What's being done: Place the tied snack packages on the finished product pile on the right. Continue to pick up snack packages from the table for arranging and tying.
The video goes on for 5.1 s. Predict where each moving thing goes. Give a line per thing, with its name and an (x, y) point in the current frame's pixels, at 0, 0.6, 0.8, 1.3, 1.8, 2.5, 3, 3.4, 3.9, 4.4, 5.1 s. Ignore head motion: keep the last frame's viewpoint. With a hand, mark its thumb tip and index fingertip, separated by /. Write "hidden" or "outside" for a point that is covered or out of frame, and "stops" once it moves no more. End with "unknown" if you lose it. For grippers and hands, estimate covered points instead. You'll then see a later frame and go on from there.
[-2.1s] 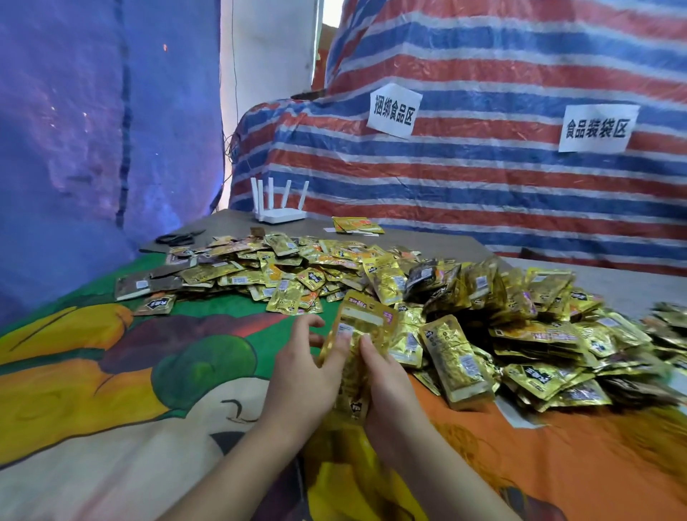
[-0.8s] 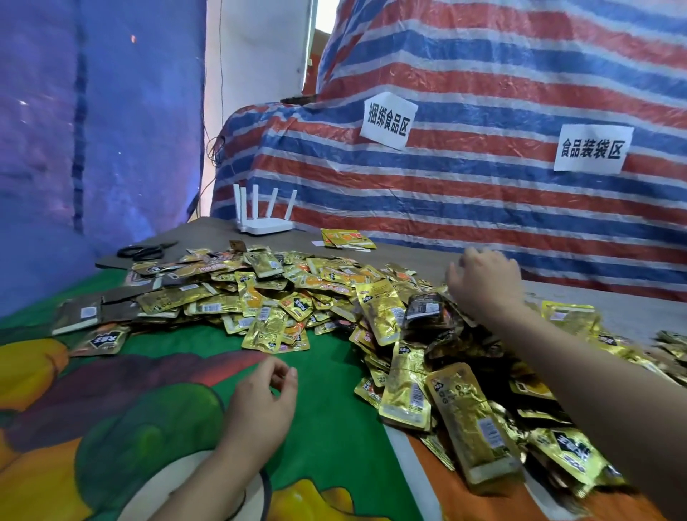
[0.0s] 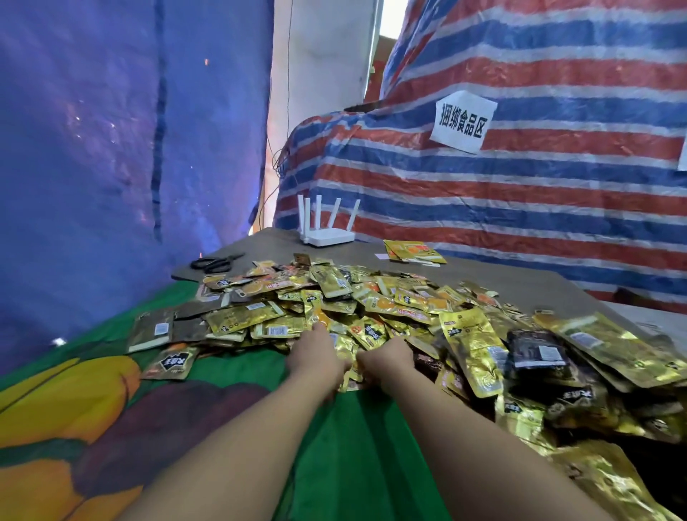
stack of gold snack packets with barcode: (341, 360) (292, 362) (290, 357) (298, 350) (299, 359) (252, 328) (257, 333) (258, 358) (363, 487) outside outside
left hand: (351, 361)/(316, 336) (292, 369)/(282, 343) (302, 361)/(280, 340) (294, 357)/(297, 327) (289, 363)/(293, 344) (259, 326)/(264, 309) (254, 338)/(252, 311) (272, 359)/(267, 336) (364, 509)/(346, 452) outside/(356, 474) outside
right hand: (356, 355)/(371, 362) (374, 406)/(381, 398) (374, 401)/(384, 412) (333, 412)/(323, 389) (352, 417)/(327, 387) (376, 347)/(355, 332) (348, 346)/(340, 338) (348, 351)/(361, 342) (405, 431)/(381, 428) outside/(387, 502) outside/(389, 520)

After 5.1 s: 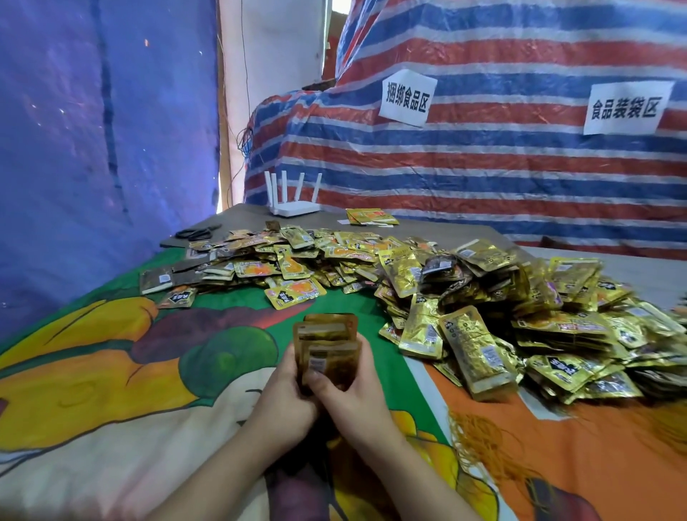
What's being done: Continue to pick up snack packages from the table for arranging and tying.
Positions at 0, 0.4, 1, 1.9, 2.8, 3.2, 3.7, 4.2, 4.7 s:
stack of gold snack packets with barcode: (327, 354) (326, 355) (328, 357) (322, 365) (320, 364) (322, 364) (347, 347) (305, 356) (352, 353)
left hand: (331, 394)/(329, 350) (324, 390)/(322, 346) (329, 396)/(327, 352) (335, 379)/(320, 350) (333, 375)/(319, 350) (334, 377)/(318, 349) (354, 370)/(344, 348) (317, 356)/(311, 343) (363, 355)/(355, 336)
right hand: (305, 374)/(329, 336) (307, 368)/(329, 337) (311, 379)/(328, 344) (486, 409)/(471, 408) (437, 348)/(445, 346) (408, 336)/(393, 338) (334, 370)/(326, 326) (330, 354)/(340, 336) (347, 341)/(347, 335)

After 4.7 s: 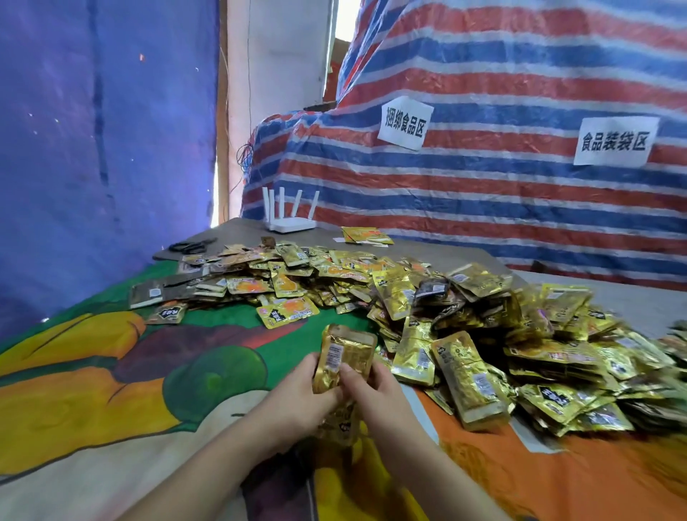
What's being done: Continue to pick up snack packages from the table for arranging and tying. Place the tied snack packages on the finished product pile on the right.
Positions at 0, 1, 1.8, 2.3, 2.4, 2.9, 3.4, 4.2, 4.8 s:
stack of gold snack packets with barcode: (343, 378) (397, 289) (417, 283) stops
stack of gold snack packets with black logo: hidden hidden hidden hidden hidden (281, 317) (291, 313) (311, 308) (318, 334)
left hand: (355, 380)/(346, 361) (289, 325)/(297, 339) (296, 335)/(301, 346) (287, 337)/(291, 345) (285, 336)/(288, 345) (255, 291)/(260, 303) (264, 290)/(255, 274) (255, 306)/(242, 297) (290, 310)/(282, 303)
right hand: (338, 365)/(339, 359) (390, 275)/(402, 281) (415, 260)/(432, 264) (304, 328)/(307, 341) (297, 319)/(297, 330) (283, 318)/(273, 301) (274, 309)/(287, 302) (300, 302)/(311, 299) (328, 333)/(321, 321)

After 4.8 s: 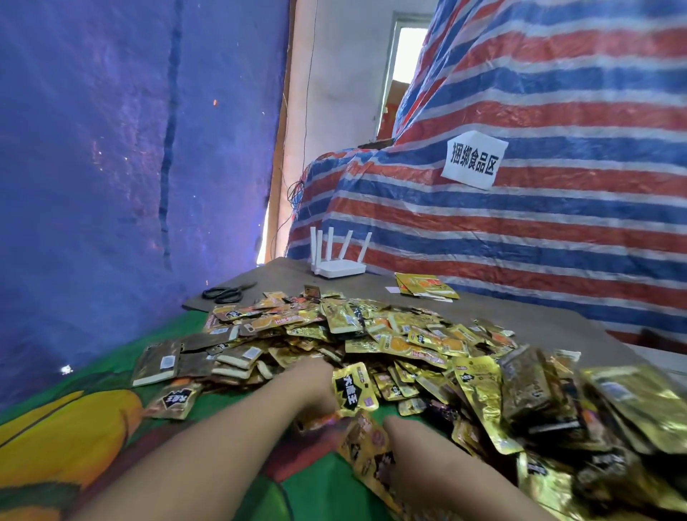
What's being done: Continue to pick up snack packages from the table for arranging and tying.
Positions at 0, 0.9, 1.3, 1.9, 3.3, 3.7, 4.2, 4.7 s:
stack of gold snack packets with black logo: (376, 462) (392, 443) (369, 423) (363, 435) outside outside outside outside
left hand: (335, 405)/(324, 390) (293, 381)/(299, 360) (297, 384)/(301, 359) (301, 384)/(303, 359) outside outside outside outside
right hand: (393, 463)/(380, 436) (377, 430)/(365, 402) (355, 414)/(335, 391) (344, 430)/(325, 412) outside outside outside outside

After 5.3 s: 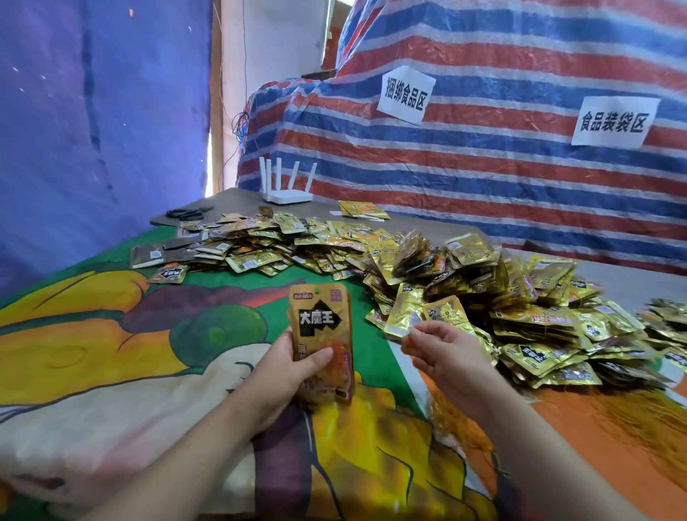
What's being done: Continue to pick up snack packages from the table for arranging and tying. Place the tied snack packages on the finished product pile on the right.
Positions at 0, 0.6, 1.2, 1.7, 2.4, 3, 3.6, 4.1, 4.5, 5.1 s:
stack of gold snack packets with black logo: (322, 342) (314, 343) (320, 349) (323, 355) (341, 355) (335, 349) (314, 346) (349, 329) (362, 315) (449, 218)
left hand: (333, 355)/(327, 334) (322, 352)/(329, 339) (330, 360)/(337, 341) (335, 367)/(341, 347) (345, 358)/(335, 324) (338, 355)/(328, 315) (324, 348)/(310, 327) (332, 304)/(328, 310) (335, 293)/(334, 309) (292, 288)/(293, 297)
right hand: (408, 334)/(408, 333) (338, 336)/(338, 335) (343, 342)/(335, 369) (376, 317)/(382, 340) (359, 289)/(361, 284) (333, 333)/(337, 325) (342, 334)/(349, 308) (353, 317)/(322, 320) (357, 307)/(340, 313) (438, 205)/(458, 213)

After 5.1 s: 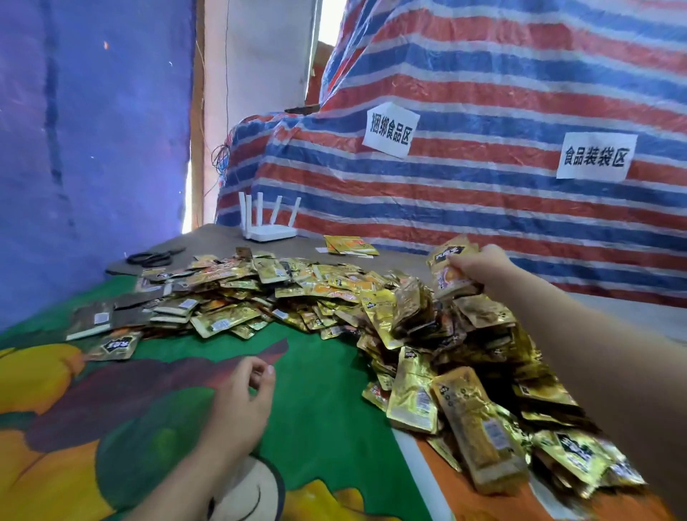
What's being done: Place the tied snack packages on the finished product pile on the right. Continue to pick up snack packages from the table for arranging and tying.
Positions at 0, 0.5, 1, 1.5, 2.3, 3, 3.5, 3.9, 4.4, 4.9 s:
stack of gold snack packets with black logo: (454, 269) (433, 301) (442, 300) (442, 300) hidden hidden hidden hidden hidden hidden
bunch of gold and orange snack packets: hidden hidden hidden hidden (172, 366) (105, 329) (95, 355) (88, 327) (123, 339) (101, 300)
bunch of gold snack packets: hidden hidden (221, 320) (221, 320) (231, 324) (177, 306) (201, 311) (207, 336) (227, 340) (247, 330)
left hand: (271, 366)/(272, 379) (272, 371)/(273, 384) (245, 368)/(247, 386) (171, 310)/(165, 320) (172, 363)/(143, 358) (98, 329)/(96, 321) (77, 354)/(67, 329) (96, 329)/(92, 315) (131, 341)/(129, 310) (117, 291)/(127, 295)
right hand: (442, 254)/(464, 262) (431, 271)/(442, 280) (284, 396)/(294, 410) (248, 347)/(256, 350) (229, 339)/(235, 314) (168, 315)/(176, 297) (190, 308)/(205, 306) (190, 340)/(209, 329) (218, 345)/(211, 336) (241, 332)/(240, 327)

